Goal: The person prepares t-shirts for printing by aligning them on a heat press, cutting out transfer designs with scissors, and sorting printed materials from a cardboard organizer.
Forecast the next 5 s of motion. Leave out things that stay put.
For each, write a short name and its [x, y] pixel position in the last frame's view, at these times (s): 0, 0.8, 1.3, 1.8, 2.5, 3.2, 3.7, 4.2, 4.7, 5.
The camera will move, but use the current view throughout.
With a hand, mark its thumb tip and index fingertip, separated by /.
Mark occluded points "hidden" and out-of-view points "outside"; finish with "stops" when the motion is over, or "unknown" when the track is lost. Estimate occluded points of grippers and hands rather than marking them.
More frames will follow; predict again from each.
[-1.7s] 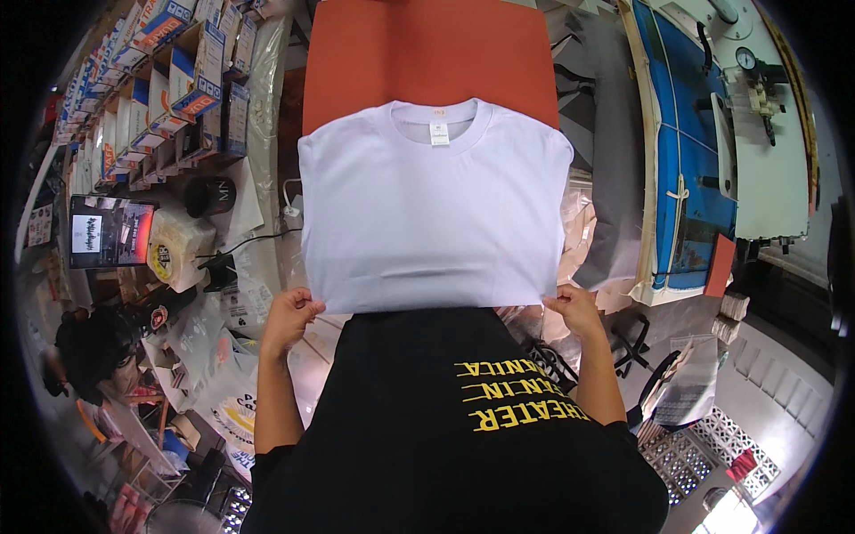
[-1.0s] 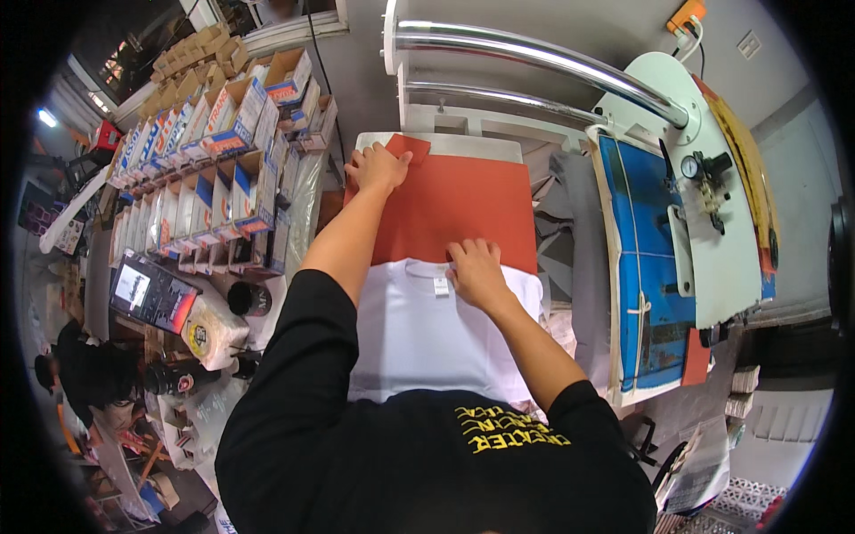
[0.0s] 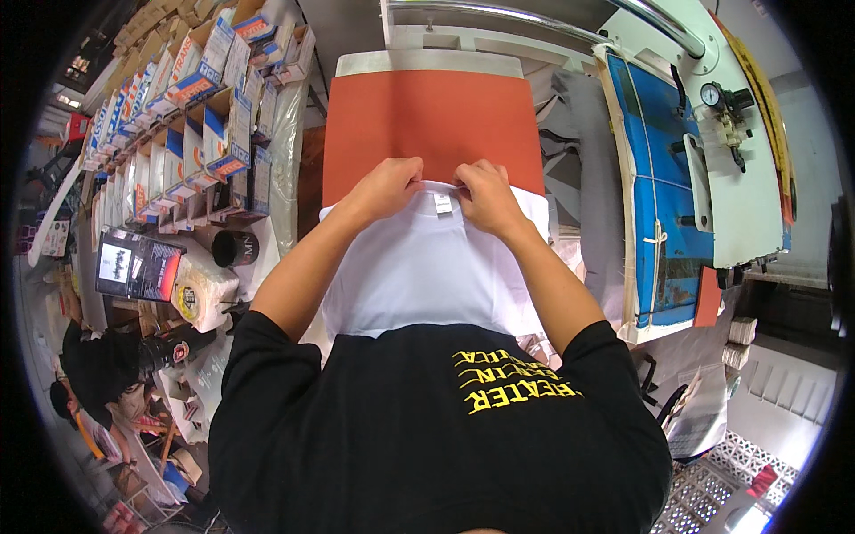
white t-shirt: [430, 264] [432, 267] [432, 270] [432, 270] [425, 261] [443, 231] [450, 229] [451, 222] stops
left hand: [418, 188]/[412, 183] [422, 211]/[416, 201] [421, 237]/[423, 189] [428, 241]/[432, 199] [422, 227]/[405, 184] [204, 449]/[202, 447] [209, 422]/[205, 415] [187, 425]/[194, 422] [199, 417]/[199, 413] [197, 423]/[197, 425]
right hand: [461, 192]/[461, 186] [453, 210]/[463, 204] [449, 229]/[454, 214] [445, 230]/[448, 212] [429, 218]/[435, 185] [443, 182]/[460, 155] [452, 187]/[480, 155] [468, 204]/[494, 175] stops

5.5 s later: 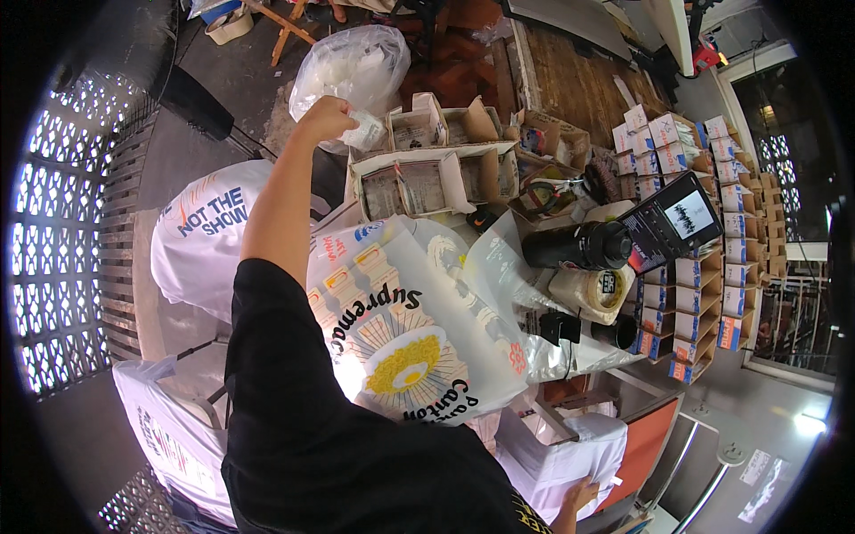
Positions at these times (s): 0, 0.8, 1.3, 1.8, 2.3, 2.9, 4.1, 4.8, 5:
white t-shirt: [566, 459] [565, 458] [565, 457] [565, 455] [560, 456] [561, 455] outside stops
cardboard divider organizer: [432, 155] [432, 155] [432, 155] [429, 154] [433, 105] [516, 125] [616, 497] [591, 499] [593, 502]
left hand: [357, 126]/[351, 119] [365, 122]/[347, 112] [362, 128]/[353, 113] [355, 151]/[352, 160] [341, 107]/[343, 105] [349, 78]/[349, 80] [616, 452]/[613, 436] [645, 519]/[653, 522] [622, 521]/[626, 520]
right hand: [589, 477]/[597, 483] [589, 476]/[598, 483] [589, 475]/[598, 482] [589, 475]/[598, 481] [584, 476]/[594, 481] [593, 476]/[612, 479] [559, 509]/[566, 494] [551, 525]/[563, 501] [553, 528]/[567, 503]

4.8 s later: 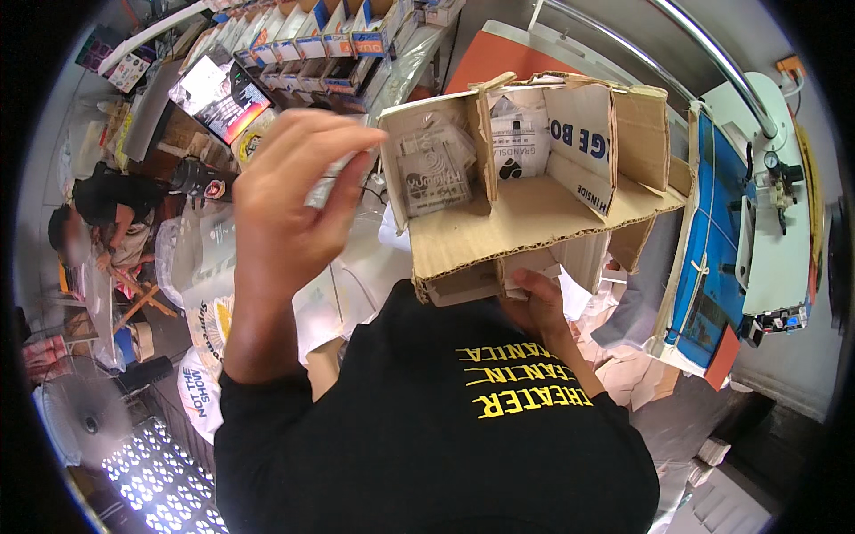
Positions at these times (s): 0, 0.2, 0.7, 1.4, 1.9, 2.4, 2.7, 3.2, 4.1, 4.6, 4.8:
cardboard divider organizer: [534, 194] [532, 193] [522, 200] [511, 201] [509, 196] [494, 188] [492, 185] [492, 180] [495, 189] [491, 193] [485, 191]
left hand: [356, 150]/[369, 128] [408, 187]/[422, 173] [370, 193]/[381, 189] [351, 231]/[372, 230] [388, 187]/[421, 167] [419, 269]/[436, 225] [418, 267]/[424, 230] [422, 298]/[439, 281] [424, 273]/[426, 242] [427, 277]/[431, 252] [429, 294]/[431, 274]
right hand: [518, 277]/[504, 239] [511, 279]/[500, 236] [511, 278]/[505, 252] [506, 285]/[504, 250] [509, 279]/[499, 249] [500, 266]/[496, 236] [482, 277]/[487, 247] [501, 259]/[496, 236] [486, 285]/[472, 274] [480, 288]/[470, 270] [481, 278]/[481, 242]

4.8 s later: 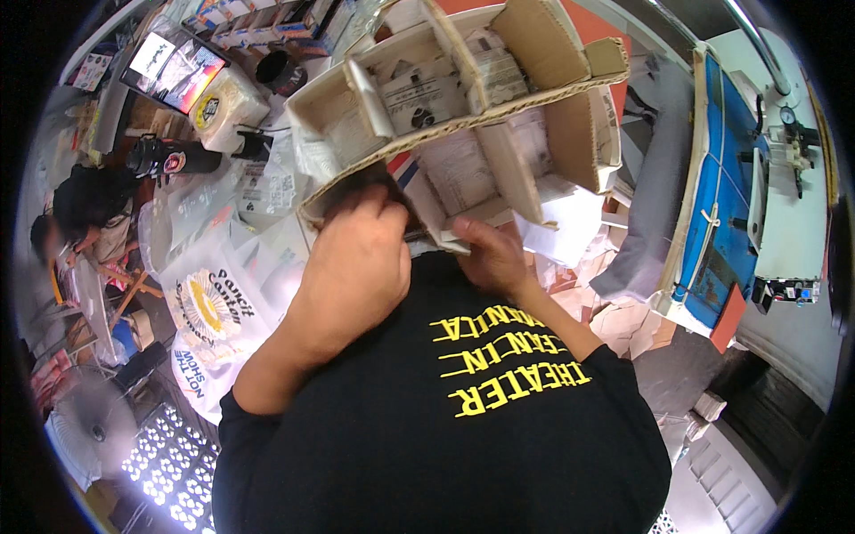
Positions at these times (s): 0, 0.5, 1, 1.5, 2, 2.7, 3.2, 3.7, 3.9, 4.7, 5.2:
cardboard divider organizer: [461, 123] [457, 130] [468, 136] [468, 148] [472, 147] [477, 146] [481, 145] [473, 146] [474, 146] [485, 151] [484, 154]
left hand: [395, 246]/[397, 222] [389, 298]/[402, 260] [383, 311]/[400, 280] [390, 339]/[411, 304] [289, 171]/[291, 145] [320, 161]/[329, 115] [326, 194]/[331, 185] [334, 225]/[340, 214] [334, 223]/[340, 215] [335, 234]/[338, 237] [337, 255]/[340, 258]
right hand: [460, 223]/[459, 182] [465, 221]/[458, 186] [468, 222]/[463, 190] [480, 228]/[454, 212] [475, 233]/[460, 213] [458, 237]/[463, 225] [468, 252]/[466, 227] [485, 235]/[466, 203] [488, 233]/[467, 200] [488, 248]/[477, 218] [478, 254]/[480, 229]

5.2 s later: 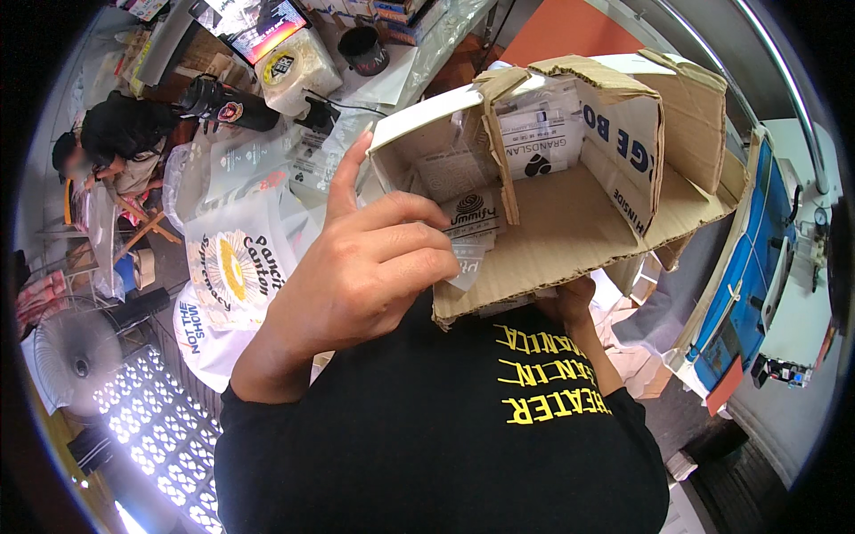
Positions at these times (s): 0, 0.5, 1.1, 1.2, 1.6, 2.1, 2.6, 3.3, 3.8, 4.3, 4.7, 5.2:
cardboard divider organizer: [558, 190] [548, 191] [545, 189] [546, 191] [549, 194] [575, 192] [547, 190] [537, 184] [535, 182] [525, 173] [543, 173] [669, 211]
small translucent transfer label: hidden hidden hidden hidden hidden hidden hidden hidden [444, 179] [425, 151] [372, 81] hidden
left hand: [431, 264]/[442, 270] [433, 215]/[444, 202] [439, 214]/[433, 202] [429, 203]/[426, 195] [428, 190]/[431, 180] [438, 200]/[447, 194] [445, 230]/[433, 218] [452, 216]/[447, 210] [429, 182]/[425, 174] [413, 155]/[401, 153] [358, 72]/[356, 66] [585, 126]/[584, 122]
right hand: [532, 282]/[537, 258] [541, 284]/[527, 249] [530, 287]/[527, 251] [530, 287]/[526, 252] [546, 280]/[530, 249] [551, 272]/[546, 250] [544, 278]/[531, 238] [535, 270]/[531, 239] [529, 258]/[531, 230] [531, 260]/[531, 221] [542, 259]/[545, 239] [637, 292]/[642, 250]

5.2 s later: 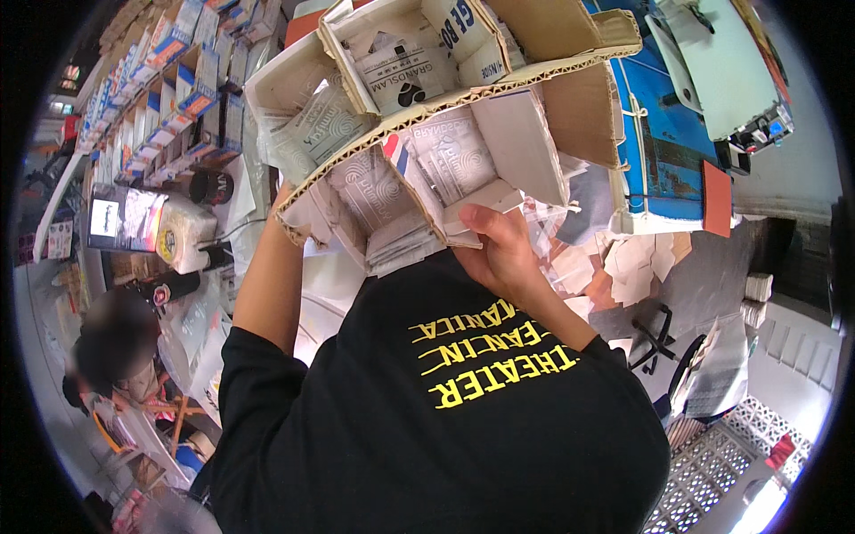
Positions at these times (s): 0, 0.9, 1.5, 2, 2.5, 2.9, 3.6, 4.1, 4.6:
cardboard divider organizer: [441, 117] [431, 113] [436, 144] [421, 146] [415, 152] [412, 157] [418, 157] [414, 159] [423, 127]
left hand: [352, 118]/[355, 113] [305, 128]/[306, 123] [148, 297]/[178, 312] outside [393, 356]/[377, 274] [374, 330]/[349, 255] [379, 324]/[359, 276] [373, 324]/[367, 260] [365, 337]/[341, 327]
right hand: [467, 211]/[459, 169] [481, 202]/[445, 169] [483, 228]/[444, 196] [466, 224]/[436, 192] [459, 223]/[434, 178] [457, 226]/[431, 184] [458, 227]/[432, 187] [455, 226]/[433, 182] [416, 235]/[414, 218]

